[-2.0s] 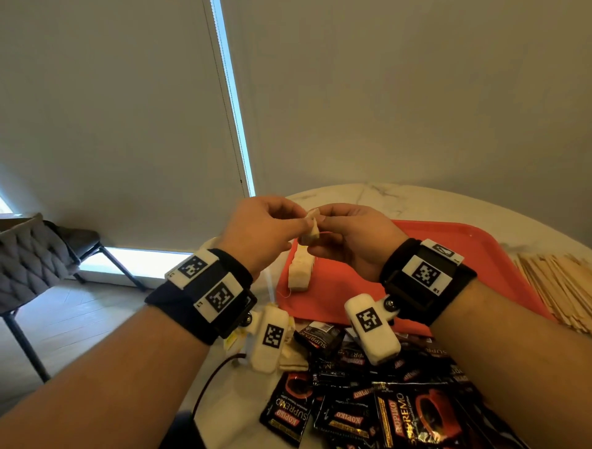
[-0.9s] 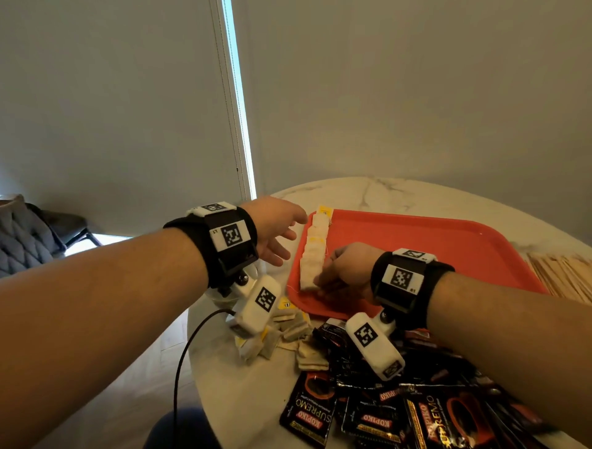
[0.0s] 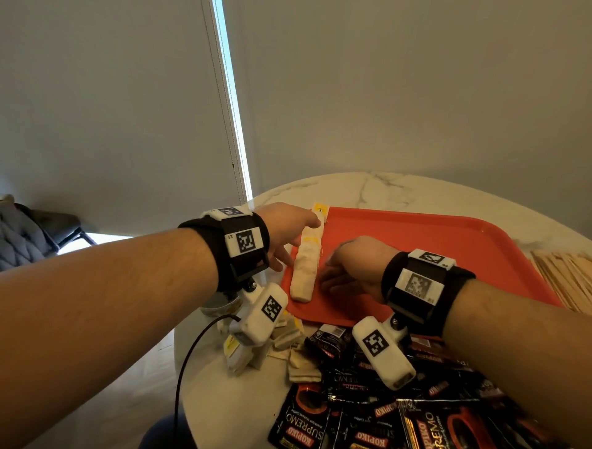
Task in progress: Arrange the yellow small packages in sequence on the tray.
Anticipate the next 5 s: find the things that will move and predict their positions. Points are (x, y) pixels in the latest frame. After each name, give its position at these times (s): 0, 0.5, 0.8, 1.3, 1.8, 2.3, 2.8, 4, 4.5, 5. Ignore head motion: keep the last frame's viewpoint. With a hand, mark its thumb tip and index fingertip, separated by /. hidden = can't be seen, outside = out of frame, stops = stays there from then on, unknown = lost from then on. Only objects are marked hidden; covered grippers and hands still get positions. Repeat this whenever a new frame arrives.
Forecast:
bunch of yellow-tagged tea bags: (276, 344) (276, 344) (276, 344) (276, 344) (276, 344) (276, 344) (276, 344) (264, 347) (259, 360) (272, 288)
left hand: (320, 222)/(301, 226) (324, 206)/(305, 218) (319, 200)/(302, 212) (324, 186)/(307, 198) (326, 175)/(308, 189) (334, 172)/(314, 185) (330, 148)/(322, 168) (265, 376)/(256, 348) (243, 386)/(243, 371) (245, 392)/(236, 376)
right hand: (332, 264)/(327, 274) (336, 248)/(330, 253) (335, 246)/(328, 251) (332, 223)/(326, 226) (336, 211)/(332, 212) (331, 207)/(327, 210) (325, 205)/(325, 209) (281, 365)/(252, 334) (284, 368)/(246, 347) (267, 330)/(248, 300)

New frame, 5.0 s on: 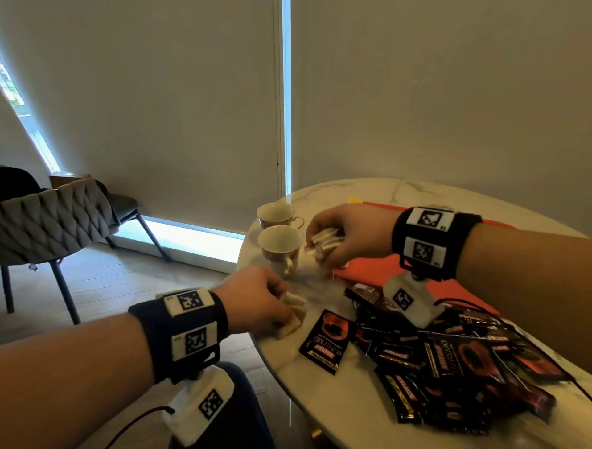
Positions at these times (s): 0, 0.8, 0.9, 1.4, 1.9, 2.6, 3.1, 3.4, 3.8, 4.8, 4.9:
bunch of yellow-tagged tea bags: (324, 243) (373, 212) (373, 215) (379, 213) (378, 210) (369, 200) (333, 167) (317, 155) (313, 164) (358, 194) (368, 200)
yellow-tagged tea bag: hidden hidden hidden hidden (404, 192) (401, 189) (373, 199) (350, 239) (341, 251) hidden hidden
left hand: (298, 315)/(291, 304) (369, 214)/(385, 209) (364, 197)/(394, 200) (397, 200)/(405, 199) (401, 197)/(398, 193) (403, 187)/(385, 187) (356, 168)/(349, 162) (339, 152)/(329, 146) (334, 161)/(324, 156) (369, 179)/(369, 176) (373, 183)/(376, 181)
right hand: (321, 268)/(307, 244) (381, 218)/(372, 196) (376, 220)/(366, 198) (403, 187)/(395, 175) (400, 190)/(402, 193) (409, 179)/(406, 180) (379, 207)/(387, 194) (361, 252)/(365, 242) (349, 260)/(349, 257) (376, 230)/(371, 233) (390, 211)/(386, 213)

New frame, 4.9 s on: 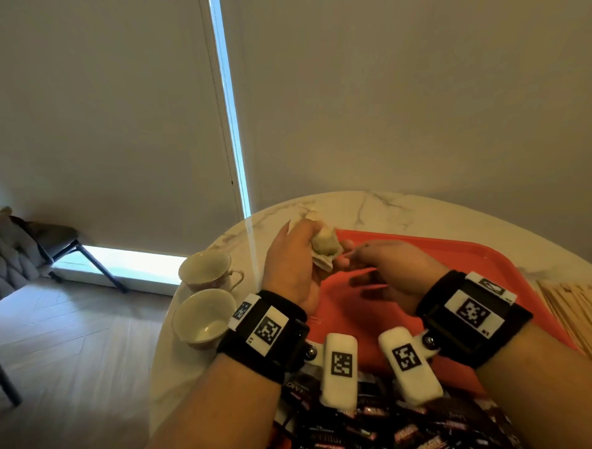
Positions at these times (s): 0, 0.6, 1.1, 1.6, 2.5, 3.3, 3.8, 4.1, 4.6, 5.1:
bunch of yellow-tagged tea bags: (322, 241) (331, 248) (326, 239) (319, 238) (279, 221) (315, 243) (307, 246) (304, 246) (305, 242) (302, 240)
white tea bag: hidden (366, 234) (361, 241) (342, 235) (311, 233) hidden hidden hidden hidden hidden
yellow-tagged tea bag: hidden hidden hidden hidden hidden hidden (325, 204) (312, 220) (334, 201) (329, 224)
left hand: (322, 225)/(326, 222) (342, 224)/(344, 229) (353, 238)/(339, 234) (339, 241)/(331, 234) (294, 216)/(289, 215) (327, 234)/(325, 228) (319, 228)/(315, 225) (314, 226)/(313, 220) (327, 214)/(318, 223) (324, 223)/(322, 227)
right hand: (349, 257)/(343, 259) (369, 218)/(373, 221) (360, 224)/(369, 234) (352, 245)/(353, 228) (315, 234)/(317, 230) (321, 210)/(320, 222) (333, 213)/(335, 203) (327, 220)/(324, 212) (338, 202)/(343, 196) (329, 211)/(329, 208)

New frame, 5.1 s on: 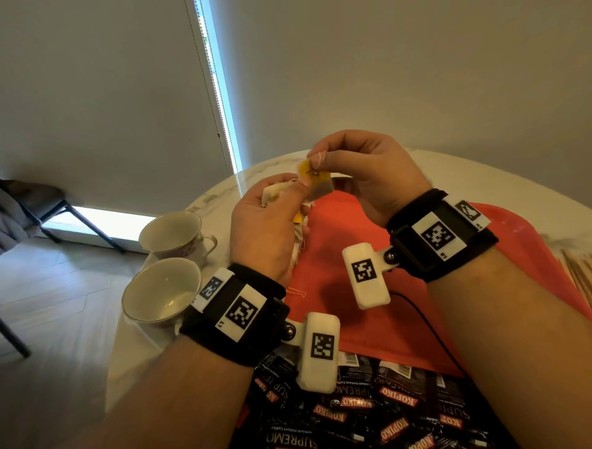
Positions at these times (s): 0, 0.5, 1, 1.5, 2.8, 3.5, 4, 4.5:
bunch of yellow-tagged tea bags: (281, 199) (284, 199) (268, 200) (260, 196) (296, 227) (292, 213) (284, 194) (271, 189)
yellow-tagged tea bag: (314, 180) (312, 180) (319, 169) (303, 191) hidden hidden hidden hidden
yellow-tagged tea bag: hidden hidden hidden hidden (296, 206) (313, 171) (314, 157) (300, 175)
left hand: (308, 178)/(306, 183) (311, 177)/(309, 181) (281, 177)/(283, 182) (281, 182)/(279, 181) (278, 168)/(286, 186) (280, 163)/(307, 180) (286, 181)/(283, 181) (291, 182)/(281, 178)
right hand: (316, 163)/(315, 158) (310, 163)/(310, 156) (324, 175)/(342, 163) (306, 192)/(309, 192) (299, 198)/(304, 191) (311, 155)/(313, 151) (313, 169)/(314, 154) (312, 180)/(310, 173)

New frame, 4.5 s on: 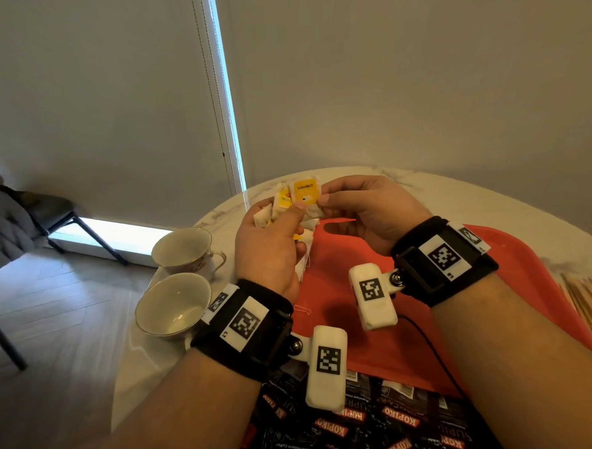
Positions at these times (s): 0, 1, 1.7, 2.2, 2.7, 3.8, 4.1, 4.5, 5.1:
bunch of yellow-tagged tea bags: (280, 209) (267, 204) (297, 229) (295, 226) (266, 212) (285, 230) (293, 237) (299, 251) (291, 242)
yellow-tagged tea bag: (308, 196) (305, 227) hidden hidden (306, 223) stops
yellow-tagged tea bag: hidden hidden (308, 200) (318, 197) (308, 198) (305, 234) hidden hidden hidden
yellow-tagged tea bag: hidden hidden hidden hidden hidden hidden hidden (300, 238) (324, 196)
left hand: (299, 203)/(290, 199) (274, 202)/(272, 198) (305, 206)/(306, 206) (303, 189)/(304, 199) (278, 189)/(280, 195) (274, 198)/(284, 208) (284, 212)/(292, 213) (284, 202)/(311, 209) (289, 199)/(295, 215)
right hand: (319, 202)/(318, 195) (315, 232)/(314, 235) (318, 192)/(312, 201) (317, 191)/(323, 194) (319, 204)/(323, 192) (314, 242)/(311, 238) (317, 213)/(317, 211) (301, 250)/(281, 227) (325, 180)/(319, 171)

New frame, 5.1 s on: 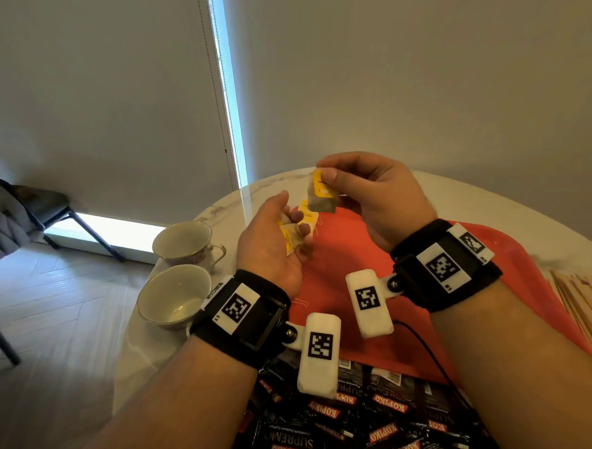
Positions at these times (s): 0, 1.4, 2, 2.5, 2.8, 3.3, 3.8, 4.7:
bunch of yellow-tagged tea bags: (290, 236) hidden hidden hidden hidden hidden hidden (302, 225)
yellow-tagged tea bag: (323, 191) (298, 243) (299, 244) (299, 244) (299, 244) (299, 244) (299, 244) hidden
left hand: (289, 194)/(294, 210) (269, 196)/(269, 195) (268, 195)/(269, 197) (269, 198)/(269, 196) (270, 198)/(271, 196) (269, 199)/(270, 196) (268, 197)/(270, 196) (295, 221)/(297, 200)
right hand: (324, 175)/(319, 166) (303, 249)/(303, 245) (315, 235)/(311, 240) (319, 223)/(311, 228) (321, 204)/(321, 208) (325, 189)/(323, 200) (329, 203)/(322, 221) (319, 219)/(312, 207)

